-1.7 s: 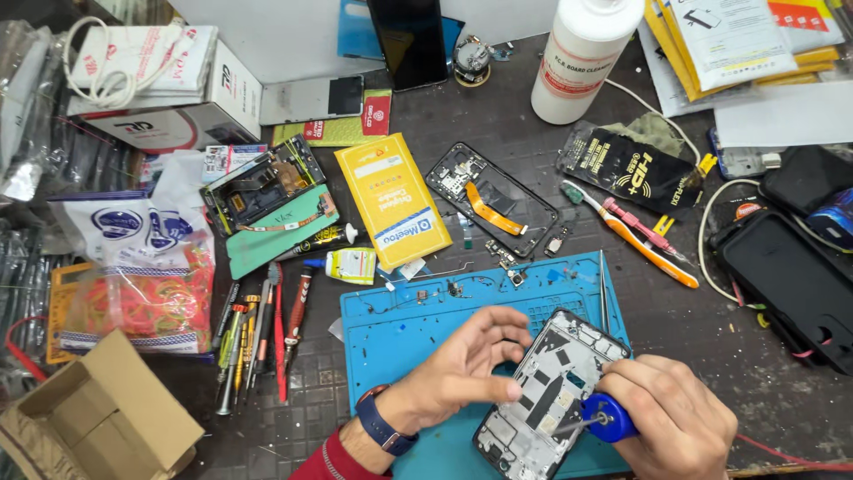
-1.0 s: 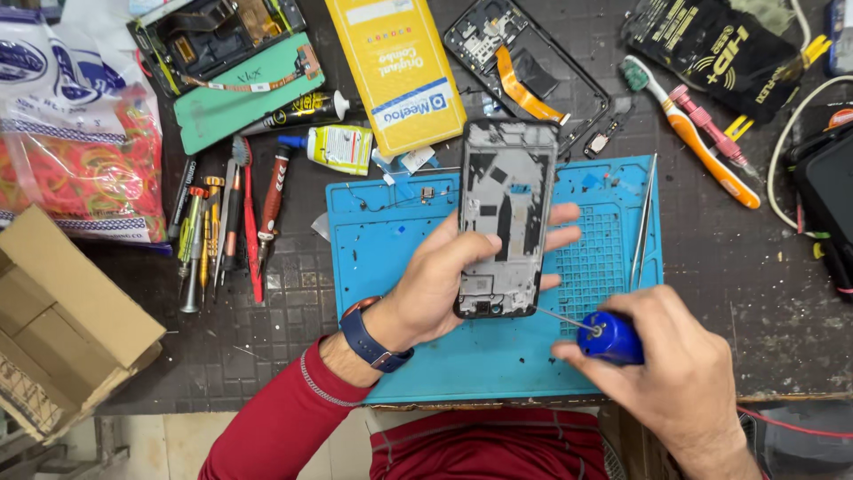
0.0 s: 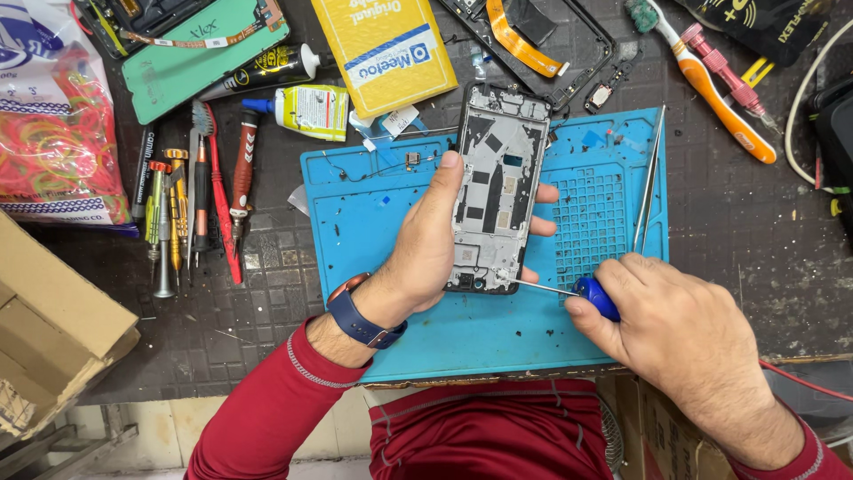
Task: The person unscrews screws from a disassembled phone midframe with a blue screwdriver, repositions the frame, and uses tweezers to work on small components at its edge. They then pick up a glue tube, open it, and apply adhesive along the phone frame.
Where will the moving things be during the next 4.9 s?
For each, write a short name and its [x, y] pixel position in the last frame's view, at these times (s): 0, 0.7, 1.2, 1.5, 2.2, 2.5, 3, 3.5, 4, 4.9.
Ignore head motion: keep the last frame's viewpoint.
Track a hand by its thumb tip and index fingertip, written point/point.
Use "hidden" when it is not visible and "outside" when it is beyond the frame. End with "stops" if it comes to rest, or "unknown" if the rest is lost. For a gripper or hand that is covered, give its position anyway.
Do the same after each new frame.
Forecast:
blue electric screwdriver: [602, 299] [601, 296] [600, 298] [601, 294] [599, 298] [598, 297] [600, 298] [600, 295] [613, 312] [609, 309]
left hand: [448, 151]/[532, 158] [449, 154]/[533, 161] [453, 156]/[533, 166] [452, 155]/[534, 167] [456, 158]/[535, 166] [455, 158]/[534, 166] [456, 159]/[536, 164] [455, 157]/[536, 162] [453, 163]/[539, 160] [483, 190]/[533, 159]
right hand: [565, 303]/[616, 292] [566, 301]/[615, 288] [563, 305]/[611, 289] [565, 298]/[613, 286] [560, 304]/[610, 289] [560, 303]/[609, 288] [560, 304]/[613, 289] [561, 298]/[612, 288] [572, 310]/[618, 294] [590, 314]/[617, 280]

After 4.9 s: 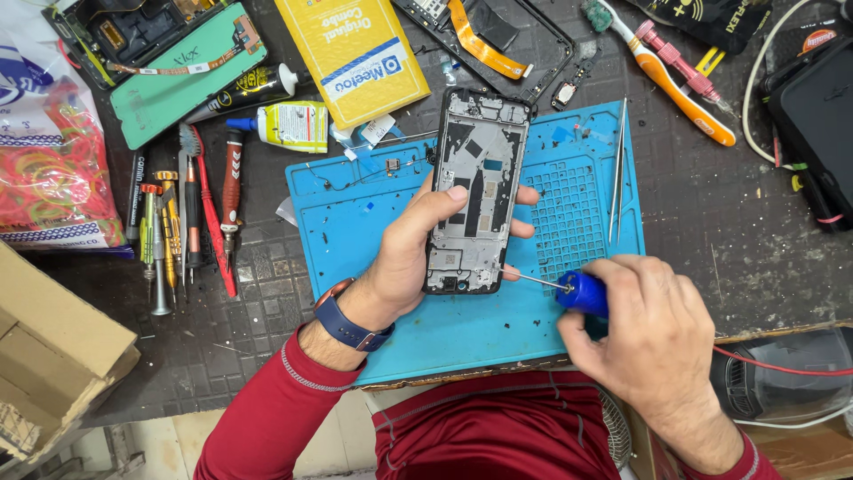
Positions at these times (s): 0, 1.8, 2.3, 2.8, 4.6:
phone midframe: [477, 192] [480, 200] [483, 206] [491, 228] [490, 229]
blue electric screwdriver: [589, 293] [765, 183] [765, 183] [765, 183] [763, 56]
left hand: [458, 188]/[506, 155] [472, 207]/[509, 165] [473, 216]/[510, 170] [457, 254]/[491, 211] [452, 255]/[472, 197]

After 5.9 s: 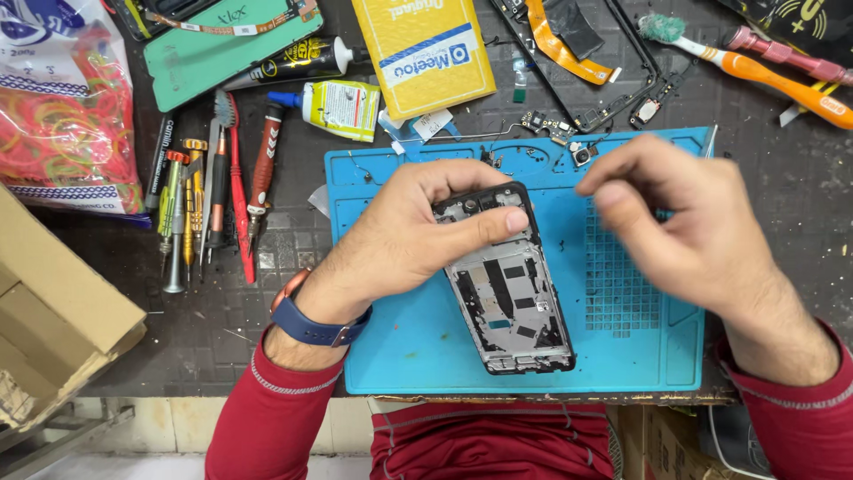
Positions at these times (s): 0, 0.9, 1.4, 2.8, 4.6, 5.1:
phone midframe: [507, 280] [523, 303] [521, 302] [519, 270] [542, 273] [541, 275]
left hand: [517, 225]/[520, 214] [536, 269]/[531, 243] [535, 256]/[535, 234] [520, 221]/[541, 173] unknown
right hand: [600, 188]/[591, 185] [582, 193]/[589, 194] [583, 188]/[589, 186] [576, 221]/[569, 178] [598, 206]/[597, 174] [594, 208]/[595, 173]

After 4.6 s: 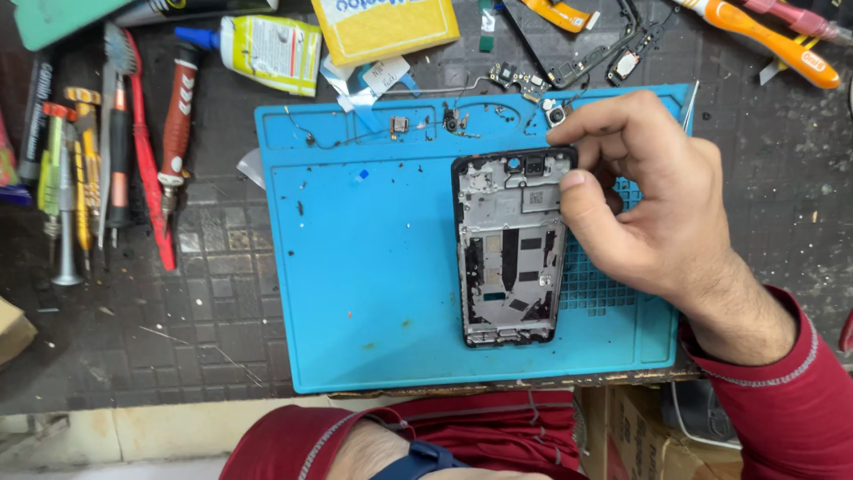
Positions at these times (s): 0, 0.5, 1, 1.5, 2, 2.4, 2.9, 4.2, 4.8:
phone midframe: [512, 249] [512, 251] [513, 251] [543, 232] [541, 243] [531, 238] [389, 193] [457, 258] [459, 257]
small square camera module: [554, 115] [554, 115] [554, 115] [554, 115] [554, 115] [554, 115] [554, 115] [566, 113] [534, 167]
right hand: [573, 172]/[573, 134] [569, 174]/[571, 133] [572, 175]/[572, 132] [605, 146]/[604, 111] [604, 158]/[608, 127] [607, 151]/[603, 123] [799, 27]/[758, 49] [585, 118]/[601, 96] [546, 170]/[570, 169]

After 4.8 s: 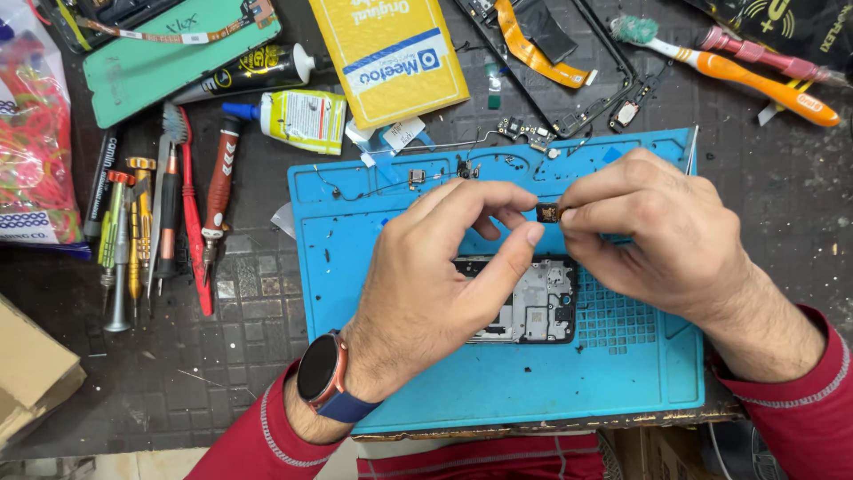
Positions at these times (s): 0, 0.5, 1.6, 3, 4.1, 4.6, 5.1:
small square camera module: [548, 212] [542, 223] [538, 216] [587, 160] hidden [587, 158] [587, 158]
left hand: [535, 237]/[525, 204] [536, 236]/[520, 215] [520, 222]/[520, 209] [528, 246]/[520, 235] [527, 244]/[519, 231] [512, 226]/[488, 222] [281, 139]/[389, 187]
right hand: [561, 213]/[583, 213] [555, 224]/[572, 216] [556, 215]/[571, 202] [602, 151]/[594, 131] [596, 144]/[604, 144] [634, 145]/[645, 144] [655, 149]/[647, 139]

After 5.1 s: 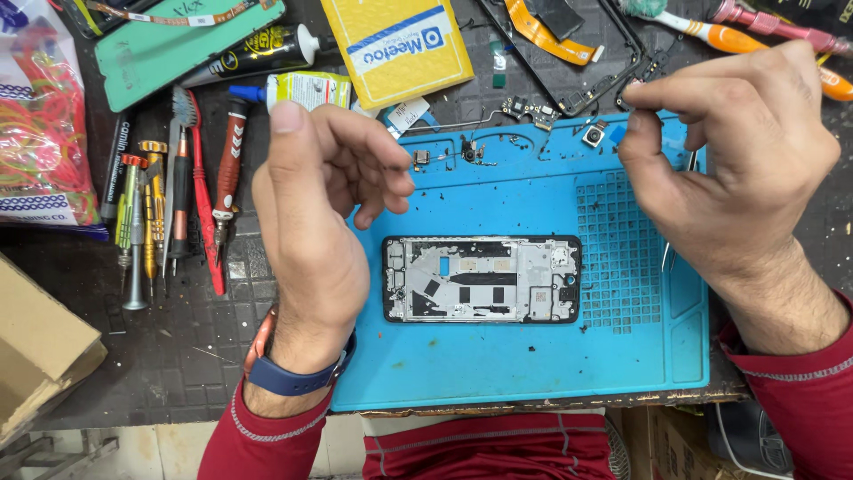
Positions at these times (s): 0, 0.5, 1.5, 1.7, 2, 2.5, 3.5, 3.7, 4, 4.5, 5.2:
phone midframe: [481, 279] [481, 279] [492, 288] [518, 244] [470, 215] [466, 225] [480, 285] [490, 275] stops
metal tweezers: [688, 173] [688, 173] [688, 173] [684, 182] [689, 178] [735, 105] [754, 83] [734, 87] [723, 176] [685, 244] [662, 229]
left hand: [283, 115]/[392, 164] [476, 194]/[458, 183] [484, 334]/[485, 258] [516, 284]/[484, 236] [501, 223]/[507, 179] [521, 258]/[503, 165] [519, 305]/[457, 210] [509, 328]/[456, 215] [503, 331]/[483, 197] [509, 341]/[526, 242] [511, 342]/[527, 242]
right hand: [662, 125]/[654, 114] [658, 119]/[641, 108] [664, 195]/[714, 204] [660, 198]/[710, 183] [685, 182]/[717, 189] [732, 94]/[714, 131] [706, 115]/[738, 78] [686, 134]/[720, 94] [679, 220]/[728, 201] [623, 270]/[638, 258] [610, 256]/[620, 251]

